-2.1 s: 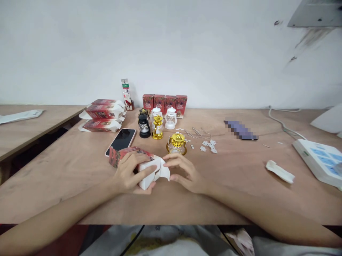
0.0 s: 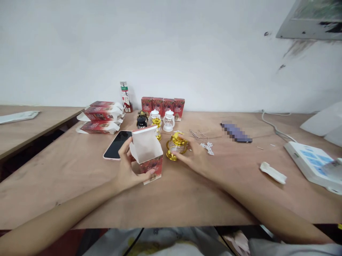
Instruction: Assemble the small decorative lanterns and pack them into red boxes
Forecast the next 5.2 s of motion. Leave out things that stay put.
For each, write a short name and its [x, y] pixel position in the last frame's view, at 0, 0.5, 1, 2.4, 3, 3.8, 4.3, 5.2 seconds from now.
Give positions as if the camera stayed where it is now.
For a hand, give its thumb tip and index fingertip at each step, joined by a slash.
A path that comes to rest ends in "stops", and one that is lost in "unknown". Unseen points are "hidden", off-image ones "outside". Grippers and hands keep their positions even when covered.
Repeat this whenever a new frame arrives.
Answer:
red lantern box: [149, 159] [155, 167] [157, 164] [154, 162] [193, 110] [188, 112] stops
gold lantern: [176, 146] [157, 136] [157, 144] hidden hidden hidden hidden hidden
gold lantern: [157, 127] [157, 127] [157, 127] [157, 127] [157, 127] [152, 131] [157, 150] [147, 153]
left hand: [155, 168]/[135, 140] [157, 174]/[137, 148] [159, 174]/[135, 141] [159, 172]/[150, 145] unknown
right hand: [176, 150]/[179, 133] [155, 141]/[162, 108] [155, 153]/[156, 146] [155, 165]/[138, 152] [193, 109]/[191, 100] [163, 129]/[153, 127] [167, 154]/[166, 150] [177, 143]/[176, 136]

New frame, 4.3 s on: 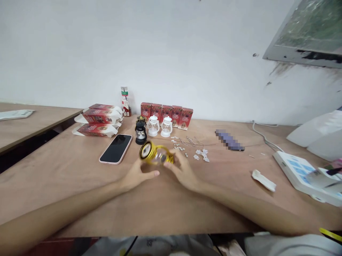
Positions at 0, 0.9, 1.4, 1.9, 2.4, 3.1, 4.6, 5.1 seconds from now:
gold lantern: [157, 154] [147, 156] [143, 152] [147, 152] [151, 156] [153, 156] [157, 159] [157, 160]
left hand: [160, 173]/[157, 153] [158, 163]/[153, 152] [153, 156]/[148, 146] [154, 156]/[149, 146] [153, 160]/[150, 147] [152, 161]/[151, 148] [157, 167]/[156, 153] [157, 167]/[157, 153]
right hand: [165, 159]/[165, 155] [174, 148]/[174, 141] [175, 149]/[175, 143] [173, 152]/[169, 152] [172, 153]/[168, 151] [174, 154]/[168, 154] [173, 151]/[172, 148] [171, 151]/[170, 151]

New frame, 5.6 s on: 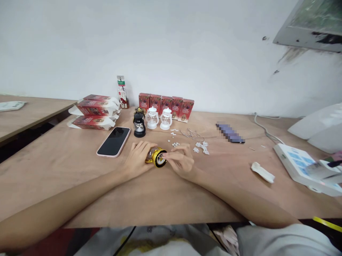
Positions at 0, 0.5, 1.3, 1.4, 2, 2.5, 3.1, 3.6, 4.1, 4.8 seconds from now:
gold lantern: [157, 156] [154, 151] [155, 152] [157, 155] [157, 158] [156, 154] [153, 149] [154, 150] [154, 151] [157, 154]
small white battery cover: hidden hidden hidden hidden hidden hidden hidden [186, 151] [175, 149] [173, 153]
left hand: [156, 160]/[157, 149] [153, 158]/[154, 144] [154, 159]/[154, 145] [156, 161]/[156, 147] [158, 162]/[158, 150] [155, 160]/[156, 147] [152, 157]/[151, 144] [151, 158]/[152, 145] [151, 158]/[153, 145] [155, 159]/[156, 147]
right hand: [166, 156]/[164, 159] [175, 143]/[172, 143] [175, 145]/[174, 148] [172, 153]/[173, 157] [168, 160]/[167, 163] [170, 156]/[165, 152] [199, 147]/[195, 148] [190, 153]/[190, 157] [175, 153]/[175, 154] [174, 152]/[173, 153]

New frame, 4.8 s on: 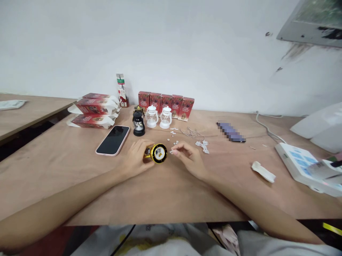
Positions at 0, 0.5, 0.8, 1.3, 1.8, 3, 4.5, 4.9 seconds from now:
gold lantern: [156, 153] [158, 155] [158, 157] [159, 157] [157, 154] [159, 158] [154, 157] [155, 160]
small white battery cover: [172, 151] [169, 155] [166, 157] [165, 157] [166, 154] hidden [155, 158] [156, 163]
left hand: [154, 158]/[155, 146] [155, 160]/[157, 148] [156, 161]/[158, 149] [156, 162]/[159, 149] [157, 161]/[158, 147] [157, 161]/[160, 150] [159, 163]/[158, 149] [160, 165]/[159, 152]
right hand: [173, 151]/[172, 152] [172, 160]/[172, 160] [169, 163]/[166, 164] [168, 163]/[165, 166] [167, 165]/[166, 159] [173, 159]/[171, 154] [165, 159]/[164, 163] [162, 164]/[159, 166]

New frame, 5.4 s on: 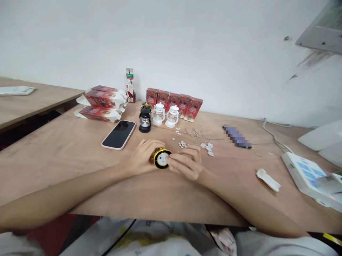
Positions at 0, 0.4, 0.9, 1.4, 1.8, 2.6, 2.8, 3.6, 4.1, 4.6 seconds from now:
gold lantern: [160, 157] [161, 153] [162, 153] [163, 154] [163, 155] [162, 155] [162, 155] [156, 143] [150, 135] [151, 136]
small white battery cover: [164, 159] [167, 154] [170, 153] [170, 154] [170, 155] [167, 155] [165, 155] [160, 141] hidden hidden
thin wire lantern handle: hidden hidden hidden hidden hidden hidden hidden [199, 130] [172, 146] [168, 162]
left hand: [163, 162]/[164, 150] [162, 159]/[163, 147] [161, 160]/[162, 147] [161, 160]/[163, 148] [160, 161]/[162, 149] [161, 160]/[163, 148] [163, 161]/[163, 147] [160, 152]/[156, 140] [156, 138]/[150, 130] [156, 137]/[149, 132]
right hand: [168, 162]/[166, 163] [171, 152]/[169, 152] [177, 151]/[171, 151] [177, 151]/[175, 152] [176, 151]/[173, 152] [197, 131]/[198, 130] [200, 142]/[204, 131] [201, 127]/[201, 129] [178, 143]/[176, 146] [166, 172]/[161, 155]

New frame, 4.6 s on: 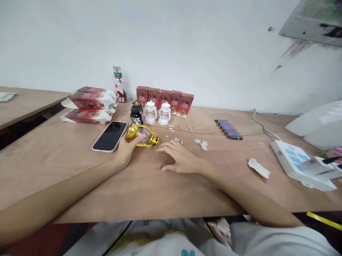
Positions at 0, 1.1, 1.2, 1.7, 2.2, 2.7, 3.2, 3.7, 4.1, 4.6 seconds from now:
gold lantern: [143, 136] [147, 140] [147, 140] [147, 140] [148, 141] [148, 142] [148, 142] [149, 141] [156, 144] [160, 132]
thin wire lantern handle: [162, 161] [167, 149] [167, 149] [167, 149] [167, 147] [167, 148] [167, 147] [170, 146] hidden hidden
left hand: [147, 136]/[141, 132] [148, 137]/[144, 133] [147, 137]/[143, 133] [147, 136]/[144, 134] [148, 136]/[146, 134] [149, 138]/[147, 135] [149, 138]/[149, 135] [151, 140]/[147, 135] [158, 153]/[148, 143] [161, 140]/[157, 130]
right hand: [161, 171]/[155, 154] [160, 152]/[160, 137] [161, 151]/[161, 137] [161, 151]/[161, 137] [162, 150]/[161, 135] [162, 151]/[160, 135] [162, 152]/[160, 135] [163, 152]/[164, 139] [172, 146]/[162, 139] [164, 151]/[156, 139]

